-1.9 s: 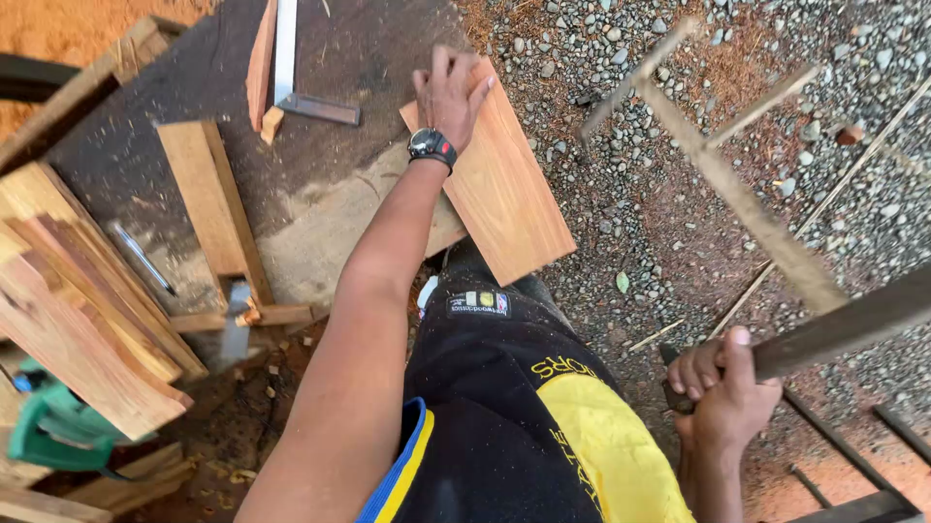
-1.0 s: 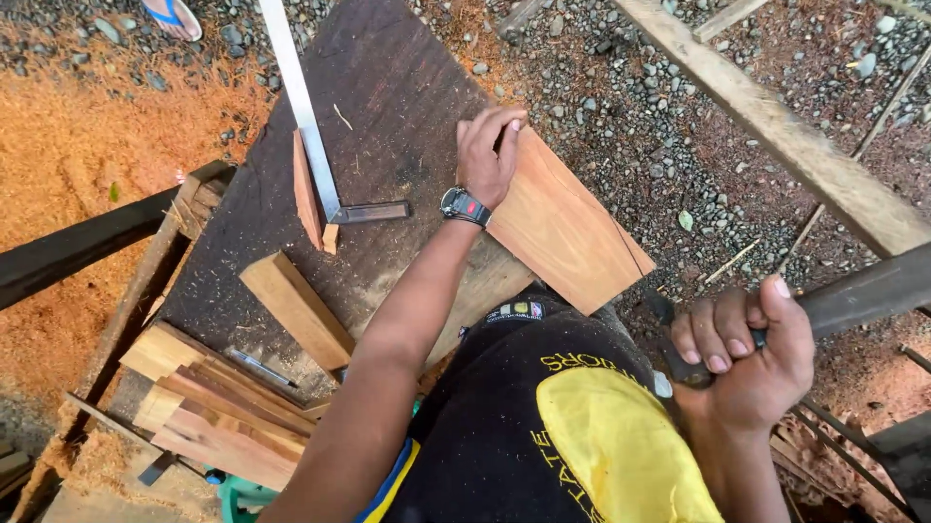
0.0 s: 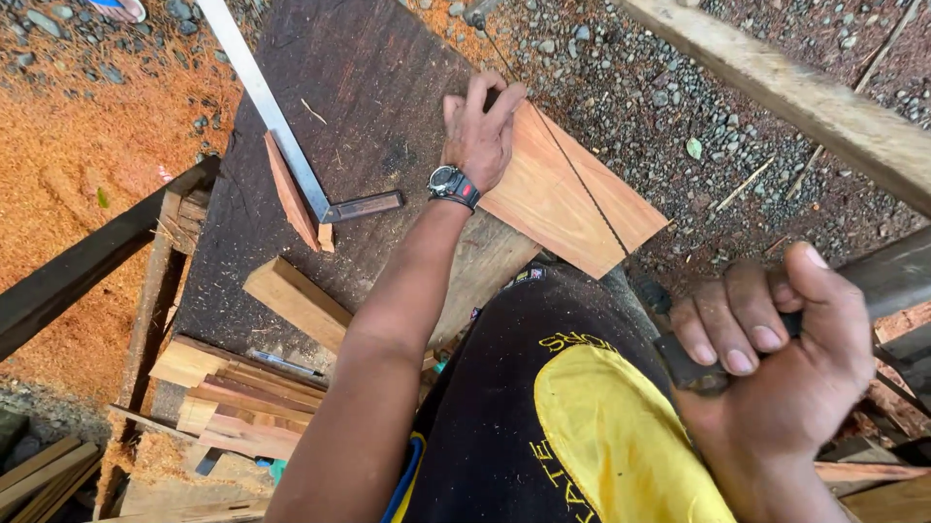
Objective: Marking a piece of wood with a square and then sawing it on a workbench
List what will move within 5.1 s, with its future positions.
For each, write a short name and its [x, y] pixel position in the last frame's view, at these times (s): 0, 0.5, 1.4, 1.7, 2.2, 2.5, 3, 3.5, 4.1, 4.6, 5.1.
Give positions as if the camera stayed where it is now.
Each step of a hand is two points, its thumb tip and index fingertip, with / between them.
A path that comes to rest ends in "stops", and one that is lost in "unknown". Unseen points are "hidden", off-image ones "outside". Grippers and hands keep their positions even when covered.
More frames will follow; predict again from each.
flat light orange wooden board: [563, 193] [559, 190] [557, 189] [555, 188] [545, 184] [553, 187] [535, 183] [560, 194] [552, 191] [546, 190] [537, 189]
wooden frame bow saw: [793, 99] [777, 73] [754, 45] [738, 51] [705, 40] [738, 75] [667, 19] [772, 138] [739, 108] [694, 61] [660, 33]
left hand: [503, 110]/[527, 93] [500, 121]/[521, 96] [502, 116]/[523, 96] [508, 114]/[524, 95] [505, 114]/[524, 94] [512, 116]/[523, 95] [517, 102]/[511, 93] [523, 103]/[504, 111] stops
right hand: [800, 255]/[789, 313] [887, 313]/[867, 396] [792, 215]/[789, 301] [704, 165]/[712, 229] [669, 135]/[685, 193] [777, 256]/[776, 339] [620, 110]/[622, 148] [816, 334]/[806, 439] [761, 278]/[761, 367] [670, 164]/[661, 231] [634, 125]/[631, 170]

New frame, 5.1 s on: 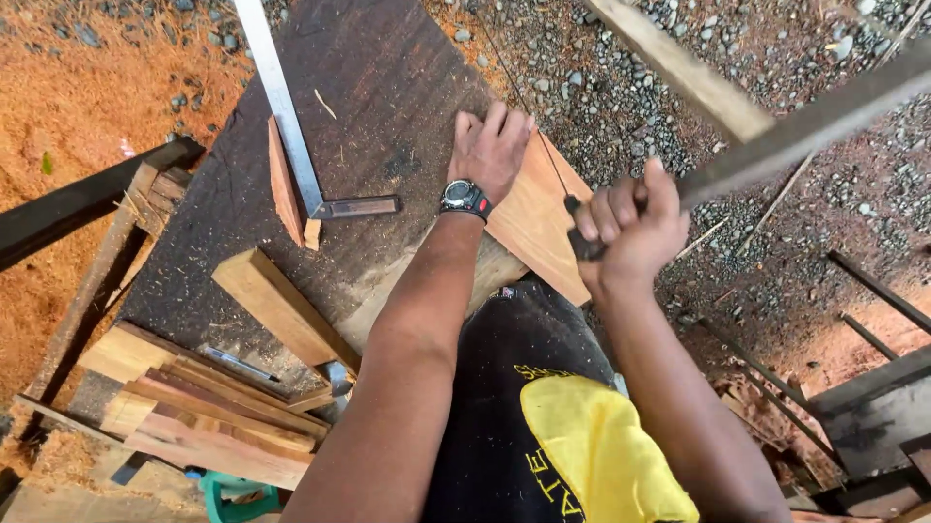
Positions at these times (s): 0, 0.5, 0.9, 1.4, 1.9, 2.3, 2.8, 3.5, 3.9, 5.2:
wooden frame bow saw: [689, 80] [716, 128] [769, 148] [710, 105] [651, 66] [715, 127] [743, 140] [696, 121] [743, 137] [752, 151]
right hand: [654, 161]/[645, 202] [695, 240]/[692, 318] [878, 462]/outside [712, 259]/[710, 334] [633, 166]/[638, 212] [743, 296]/[729, 379] [852, 447]/outside [716, 276]/[705, 357] [887, 478]/outside [857, 424]/[844, 503]

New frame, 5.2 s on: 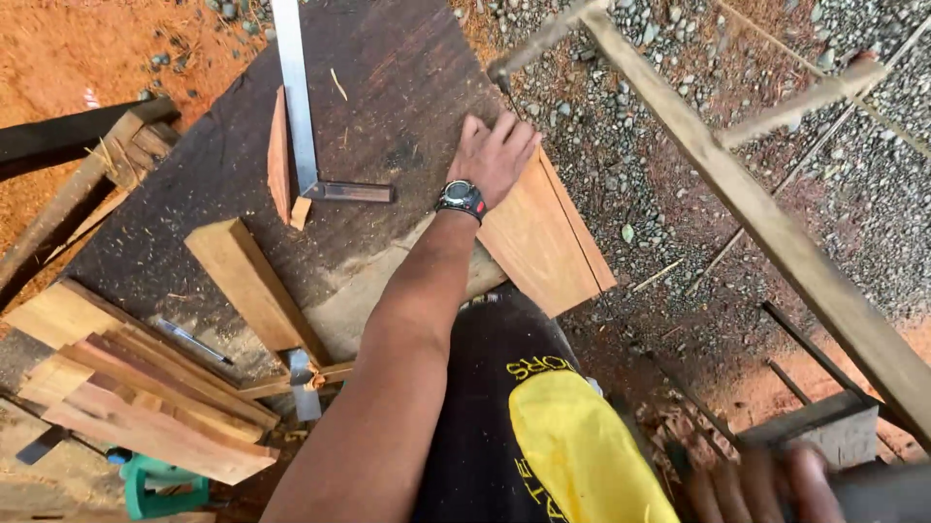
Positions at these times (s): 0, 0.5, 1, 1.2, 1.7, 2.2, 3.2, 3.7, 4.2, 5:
wooden frame bow saw: [742, 196] [736, 185] [631, 92] [638, 101] [650, 79] [660, 81] [747, 177] [747, 177] [665, 103] [746, 172]
left hand: [522, 143]/[527, 144] [530, 140]/[525, 144] [548, 143]/[530, 139] [546, 139]/[530, 135] [548, 122]/[524, 128] [537, 125]/[521, 134] stops
right hand: [809, 442]/[795, 512] [823, 439]/[818, 519] [629, 165]/[621, 195] [636, 151]/[631, 182] [659, 164]/[640, 200] [654, 202]/[640, 261] [836, 457]/[826, 512] [776, 362]/[764, 424] [650, 202]/[647, 251] [810, 399]/[804, 468]

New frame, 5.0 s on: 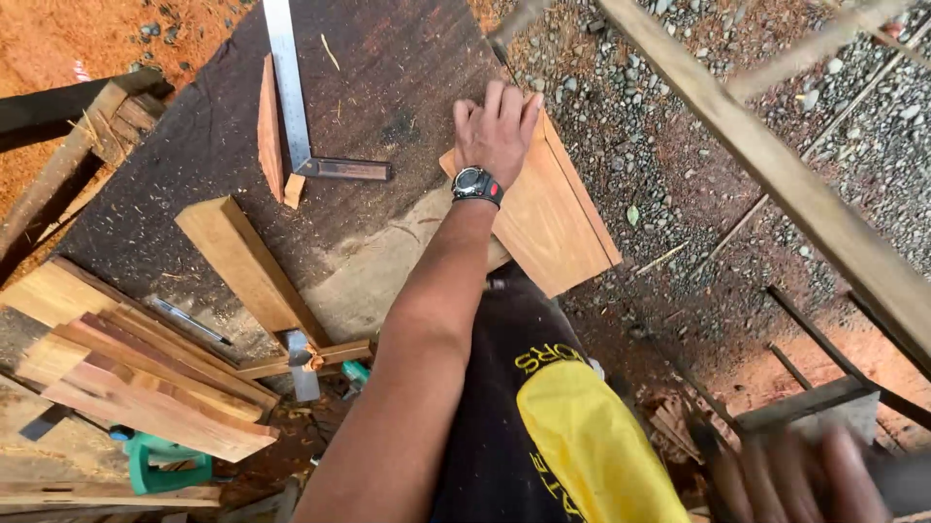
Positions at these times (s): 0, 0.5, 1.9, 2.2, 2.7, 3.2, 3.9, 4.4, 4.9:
wooden frame bow saw: [764, 157] [719, 116] [749, 151] [660, 75] [727, 131] [751, 157] [746, 156] [768, 159] [732, 142]
right hand: [818, 398]/[808, 469] [693, 240]/[690, 300] [693, 427]/[691, 422] [638, 172]/[633, 216] [732, 288]/[716, 340] [863, 441]/[842, 501] [776, 352]/[771, 413] [847, 422]/[828, 486] [740, 287]/[736, 350]

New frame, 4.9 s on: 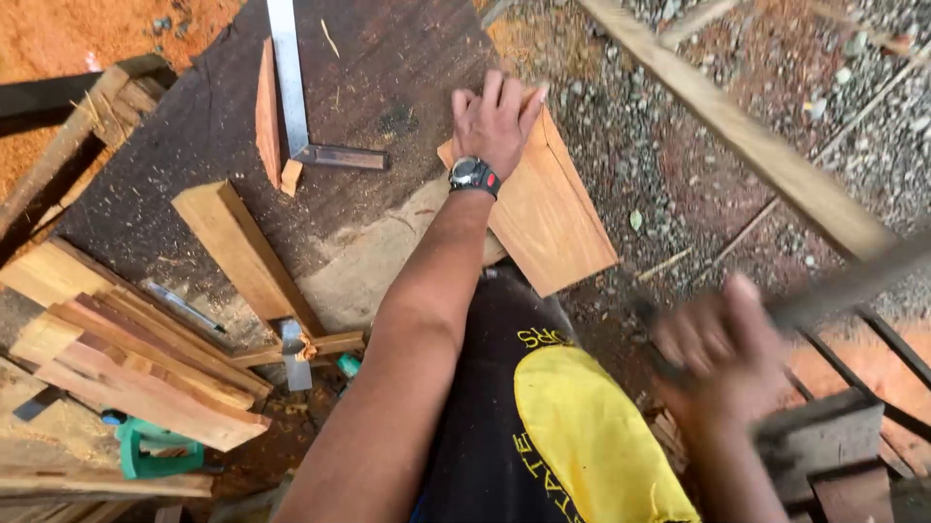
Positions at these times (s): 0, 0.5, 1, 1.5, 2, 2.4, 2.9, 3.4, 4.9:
wooden frame bow saw: [735, 128] [667, 50] [691, 86] [749, 149] [769, 153] [685, 79] [673, 76] [738, 154] [661, 55]
left hand: [546, 85]/[519, 93] [542, 82]/[517, 91] [542, 80]/[515, 93] [546, 84]/[515, 97] [546, 85]/[516, 97] [520, 83]/[520, 88] [524, 84]/[516, 93] [521, 81]/[515, 89] [523, 75]/[517, 81]
right hand: [739, 278]/[733, 343] [632, 151]/[635, 193] [670, 207]/[659, 261] [764, 345]/[753, 405] [842, 423]/[832, 481] [655, 182]/[656, 232] [646, 187]/[640, 217] [747, 320]/[740, 392] [647, 162]/[646, 215]

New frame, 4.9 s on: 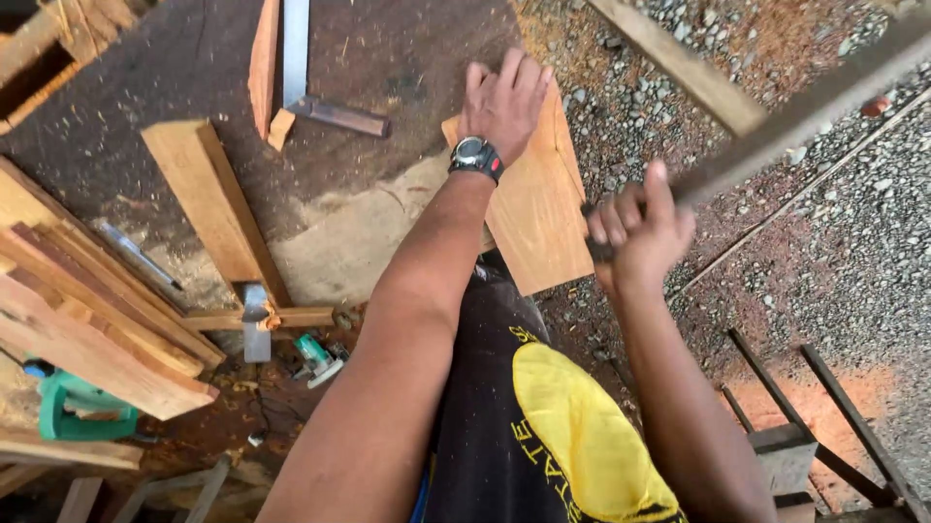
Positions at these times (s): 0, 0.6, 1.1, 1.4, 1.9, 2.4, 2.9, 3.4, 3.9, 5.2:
wooden frame bow saw: [691, 73] [668, 50] [708, 130] [726, 138] [668, 85] [686, 114] [735, 165] [775, 199] [750, 171] [651, 58]
right hand: [662, 178]/[653, 231] [623, 147]/[627, 183] [704, 284]/[691, 323] [721, 292]/[716, 345] [640, 185]/[638, 227] [664, 227]/[659, 269] [755, 354]/[748, 416] [833, 469]/[817, 503] [730, 317]/[726, 370] [620, 158]/[625, 190]

